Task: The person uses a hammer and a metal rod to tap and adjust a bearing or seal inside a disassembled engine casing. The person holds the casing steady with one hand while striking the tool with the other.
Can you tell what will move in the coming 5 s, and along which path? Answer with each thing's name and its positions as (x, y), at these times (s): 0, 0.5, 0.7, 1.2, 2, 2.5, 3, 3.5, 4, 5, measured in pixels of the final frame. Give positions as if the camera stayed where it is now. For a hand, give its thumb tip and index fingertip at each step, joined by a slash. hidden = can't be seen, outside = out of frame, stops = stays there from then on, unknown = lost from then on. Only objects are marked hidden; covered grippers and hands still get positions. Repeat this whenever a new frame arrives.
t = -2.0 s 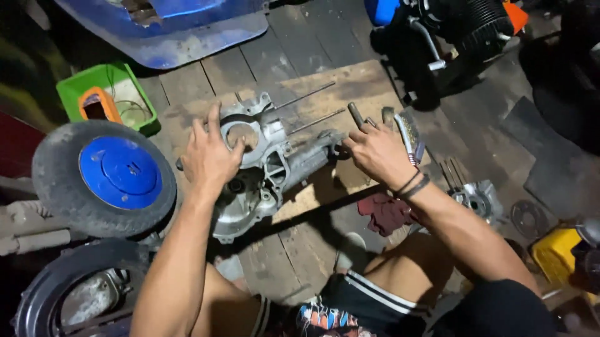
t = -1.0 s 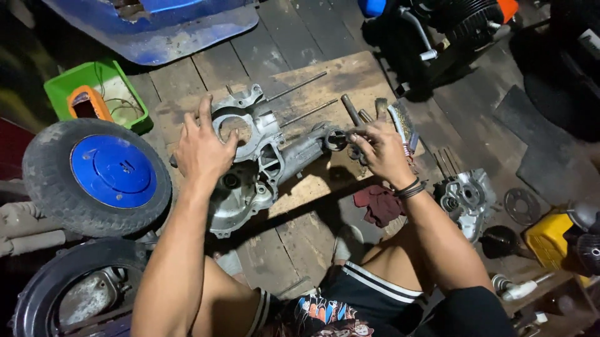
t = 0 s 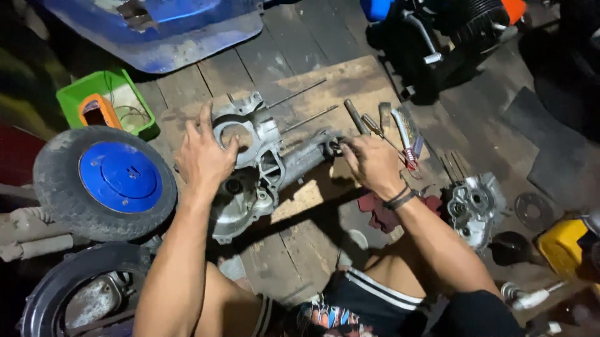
short metal rod tool: (338, 143) (337, 143) (336, 135) (337, 140) (339, 136) (333, 136) (341, 134) (341, 133) (350, 130) (354, 135)
right hand: (343, 150)/(346, 147) (338, 145)/(341, 144) (338, 146)/(342, 144) (336, 146)/(339, 145) (341, 137)/(343, 136) (338, 140)/(338, 137) (348, 146)/(347, 139) (348, 141)/(347, 137) (350, 130)/(349, 131) (350, 136)/(350, 136)

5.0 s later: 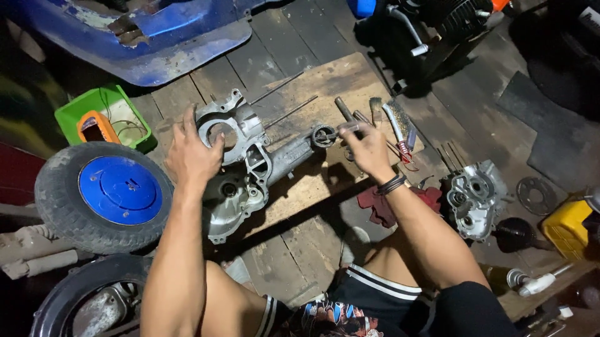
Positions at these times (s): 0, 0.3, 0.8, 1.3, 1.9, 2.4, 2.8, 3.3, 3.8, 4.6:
silver engine casing with long arm: (250, 162) (249, 161) (250, 164) (252, 165) (258, 172) (264, 180) (264, 183) stops
short metal rod tool: (343, 131) (341, 132) (336, 132) (332, 135) (333, 143) (343, 148) (343, 148) (339, 152) (337, 152) (341, 146)
left hand: (222, 136)/(193, 108) (222, 136)/(193, 108) (222, 138)/(194, 108) (224, 141)/(196, 108) (223, 147)/(200, 118) (223, 157)/(203, 124) (223, 159)/(205, 126) stops
right hand: (339, 132)/(340, 133) (340, 137)/(341, 137) (336, 138)/(338, 141) (334, 140)/(338, 141) (329, 152)/(340, 155) (347, 158)/(352, 156) (352, 160)/(351, 153) (354, 159)/(345, 157) (349, 156)/(350, 162) (348, 158)/(348, 150)

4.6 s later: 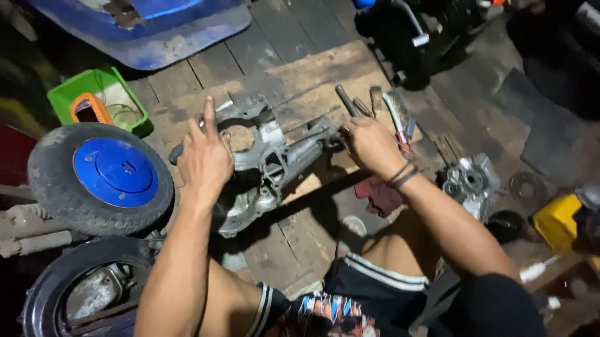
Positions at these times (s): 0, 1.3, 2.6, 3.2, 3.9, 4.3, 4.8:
silver engine casing with long arm: (266, 165) (263, 164) (263, 162) (262, 160) (258, 154) (250, 143) (248, 140)
short metal rod tool: (341, 130) (336, 139) (335, 136) (337, 130) (343, 138) (339, 127) (332, 114)
left hand: (226, 140)/(209, 101) (223, 136)/(205, 96) (224, 136)/(207, 96) (222, 134)/(205, 95) (218, 127)/(202, 88) (210, 113)/(192, 76) (213, 112)/(194, 72)
right hand: (348, 143)/(348, 135) (333, 150)/(343, 151) (346, 146)/(342, 150) (351, 136)/(348, 137) (358, 148)/(350, 141) (330, 135)/(336, 131) (340, 122)/(342, 125)

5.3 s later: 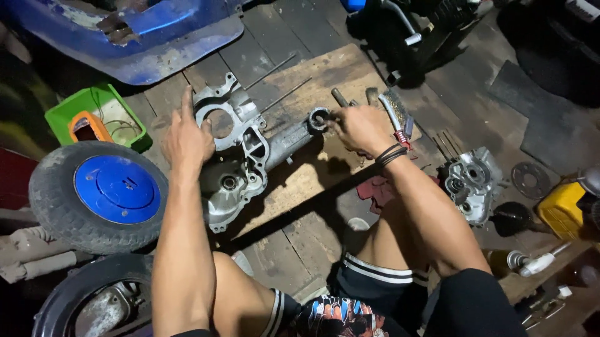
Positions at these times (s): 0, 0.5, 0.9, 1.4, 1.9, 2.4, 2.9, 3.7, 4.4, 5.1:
silver engine casing with long arm: (247, 149) (248, 149) (249, 151) (252, 156) (263, 167) (265, 173) stops
short metal rod tool: (328, 119) (331, 116) (329, 124) (334, 126) (339, 133) (334, 135) (334, 135) (336, 132) (340, 138) (331, 143)
left hand: (210, 122)/(190, 85) (211, 123)/(192, 88) (212, 124)/(193, 90) (214, 129)/(196, 93) (223, 141)/(204, 104) (224, 146)/(206, 110) stops
right hand: (330, 126)/(334, 125) (341, 123)/(345, 121) (331, 137)/(338, 136) (336, 140)/(341, 139) (349, 142)/(353, 143) (339, 145)/(348, 143) (347, 137)/(352, 143) (348, 133)/(355, 135) (353, 144)/(353, 150) (345, 142)/(350, 151)

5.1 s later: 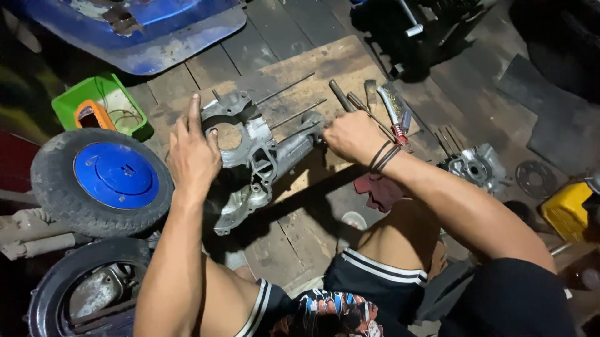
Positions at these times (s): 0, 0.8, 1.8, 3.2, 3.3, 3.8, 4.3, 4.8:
silver engine casing with long arm: (255, 161) (254, 160) (252, 159) (241, 143) (237, 139) (231, 130) stops
short metal rod tool: (322, 135) (322, 129) (328, 133) (360, 99) (361, 95) (326, 99) (318, 95) (319, 100)
left hand: (214, 134)/(195, 96) (213, 133)/(194, 95) (211, 129)/(193, 94) (203, 115)/(182, 80) (204, 109)/(181, 73) (196, 106)/(178, 79) stops
right hand: (336, 135)/(341, 144) (335, 129)/(338, 136) (341, 138)/(344, 143) (357, 109)/(353, 101) (348, 108)/(349, 96) (319, 99)/(317, 99) (312, 95)/(312, 94) (313, 106)/(318, 106)

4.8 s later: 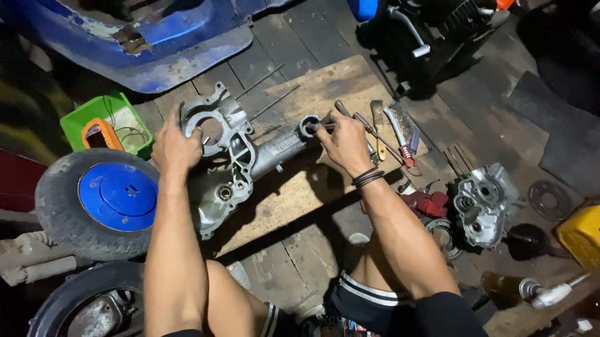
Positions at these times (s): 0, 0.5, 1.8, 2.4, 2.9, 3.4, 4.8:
right hand: (319, 131)/(324, 131) (312, 125)/(321, 127) (320, 133)/(326, 135) (316, 137)/(321, 139) (321, 130)/(322, 130) (320, 130)/(325, 132) (320, 143)/(327, 143)

